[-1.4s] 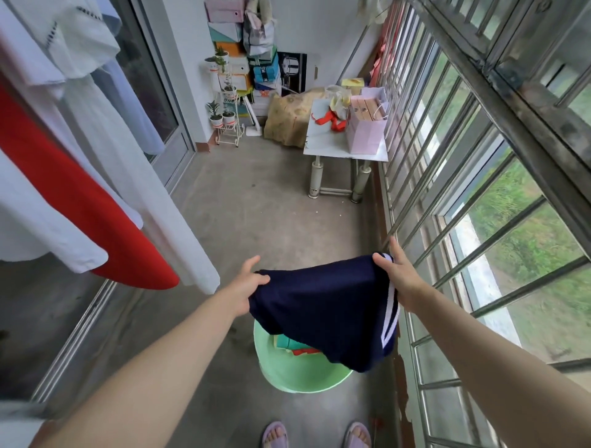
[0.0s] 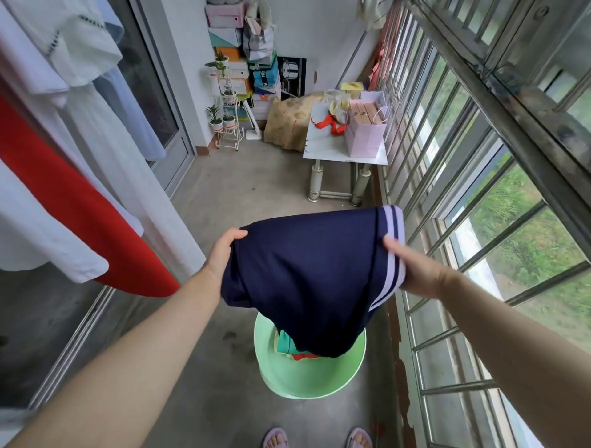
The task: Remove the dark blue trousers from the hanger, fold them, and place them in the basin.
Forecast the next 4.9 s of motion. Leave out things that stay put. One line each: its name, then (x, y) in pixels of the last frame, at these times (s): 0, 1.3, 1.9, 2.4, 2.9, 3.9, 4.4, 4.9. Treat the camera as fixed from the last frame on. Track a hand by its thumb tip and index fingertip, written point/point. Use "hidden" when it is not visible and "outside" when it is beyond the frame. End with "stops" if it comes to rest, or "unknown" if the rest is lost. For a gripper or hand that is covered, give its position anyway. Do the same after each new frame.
dark blue shorts with white stripes: (314, 275) (313, 295) (296, 299) (306, 311) (316, 307) (303, 337) (306, 322) (304, 325)
left hand: (251, 235)/(262, 242) (249, 268)/(248, 261) (240, 265)/(252, 252) (258, 290)/(254, 279) (268, 296)/(267, 289) (281, 348)/(285, 343) (291, 310)/(295, 304) (295, 342)/(296, 315)
right hand: (377, 240)/(355, 251) (365, 263)/(366, 270) (347, 306)/(342, 286) (348, 297)/(352, 285) (340, 294)/(336, 282) (335, 349)/(326, 343) (330, 316)/(336, 315) (328, 339)/(325, 319)

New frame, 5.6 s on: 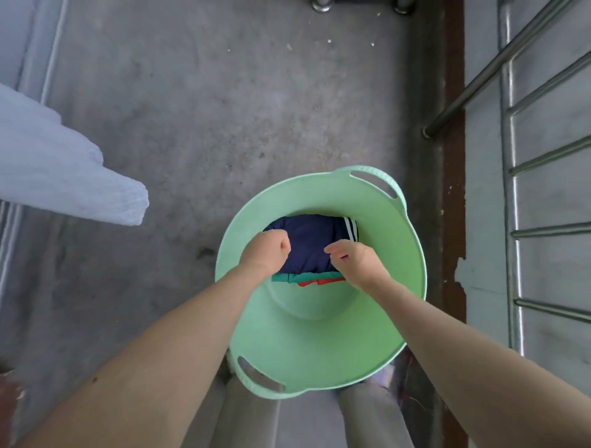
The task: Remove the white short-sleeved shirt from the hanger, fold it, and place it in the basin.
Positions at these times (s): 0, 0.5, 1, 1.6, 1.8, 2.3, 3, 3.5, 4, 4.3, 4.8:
left hand: (277, 246)/(285, 252) (150, 264)/(156, 277) unknown
right hand: (339, 256)/(326, 248) (303, 284)/(273, 274) unknown

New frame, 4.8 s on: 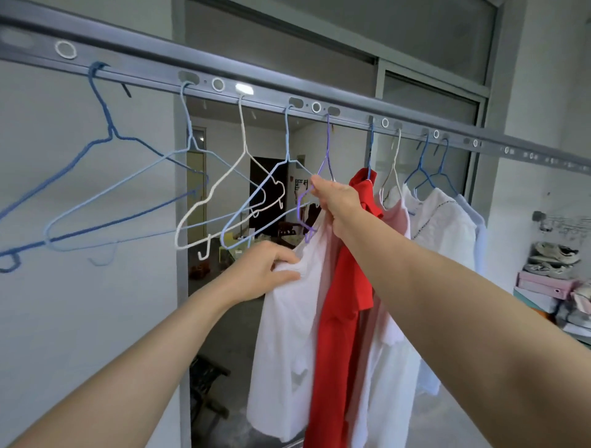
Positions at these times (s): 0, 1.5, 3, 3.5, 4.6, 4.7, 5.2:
white T-shirt with sunflower print: (291, 333) outside outside outside outside outside outside
left hand: (303, 272)/(287, 276) outside outside outside outside outside outside
right hand: (311, 177)/(312, 184) outside outside outside outside outside outside

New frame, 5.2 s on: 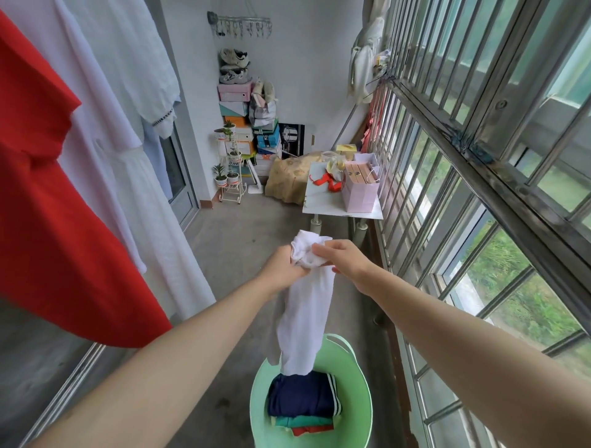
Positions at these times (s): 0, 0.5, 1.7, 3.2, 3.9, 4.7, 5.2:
white T-shirt with sunflower print: (305, 305) (303, 319) (321, 309) (311, 298) (308, 290) (298, 330) (306, 337)
left hand: (310, 268)/(315, 256) (300, 251)/(306, 249) (279, 275)/(291, 260) (283, 248)/(294, 254) (247, 233)/(283, 252) (279, 295)/(282, 285) (286, 326)/(285, 317)
right hand: (314, 245)/(317, 259) (321, 274)/(317, 272) (341, 254)/(344, 265) (347, 236)/(333, 247) (344, 261)/(333, 268) (339, 333)/(317, 304) (354, 313)/(342, 311)

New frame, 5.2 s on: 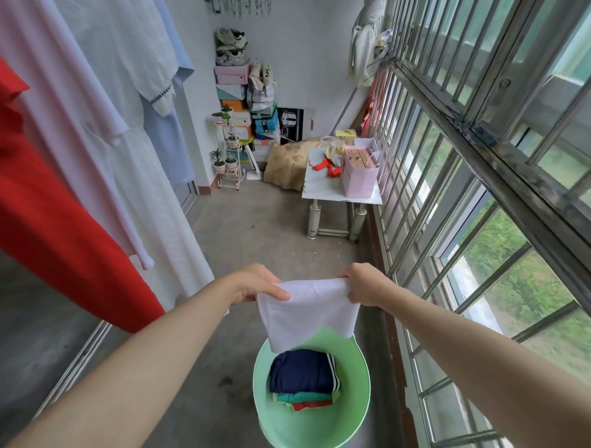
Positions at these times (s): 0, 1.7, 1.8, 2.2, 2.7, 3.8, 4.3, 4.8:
white T-shirt with sunflower print: (309, 311) (336, 301) (327, 311) (327, 355) (313, 350) (307, 384) (305, 360) (308, 364)
left hand: (290, 301)/(289, 293) (296, 286)/(293, 287) (289, 282)/(296, 289) (308, 337)/(306, 332) (297, 347)/(295, 337) (290, 387)/(284, 387) (280, 376)/(284, 372) (286, 380)/(288, 379)

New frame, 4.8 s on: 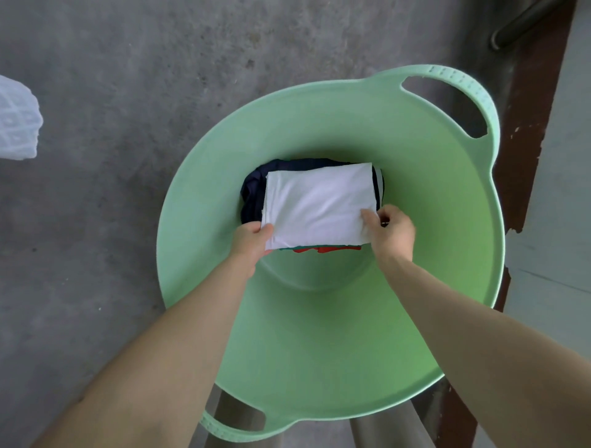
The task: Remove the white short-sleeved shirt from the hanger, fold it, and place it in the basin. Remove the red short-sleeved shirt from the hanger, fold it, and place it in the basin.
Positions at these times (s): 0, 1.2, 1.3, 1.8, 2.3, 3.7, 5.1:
white T-shirt with sunflower print: (319, 206) (310, 224) (310, 224) (310, 224) (310, 224) hidden hidden
left hand: (270, 229)/(272, 231) (252, 284)/(249, 277) (219, 304)/(213, 307) unknown
right hand: (368, 209)/(376, 224) (370, 295)/(351, 303) (376, 326)/(350, 336) unknown

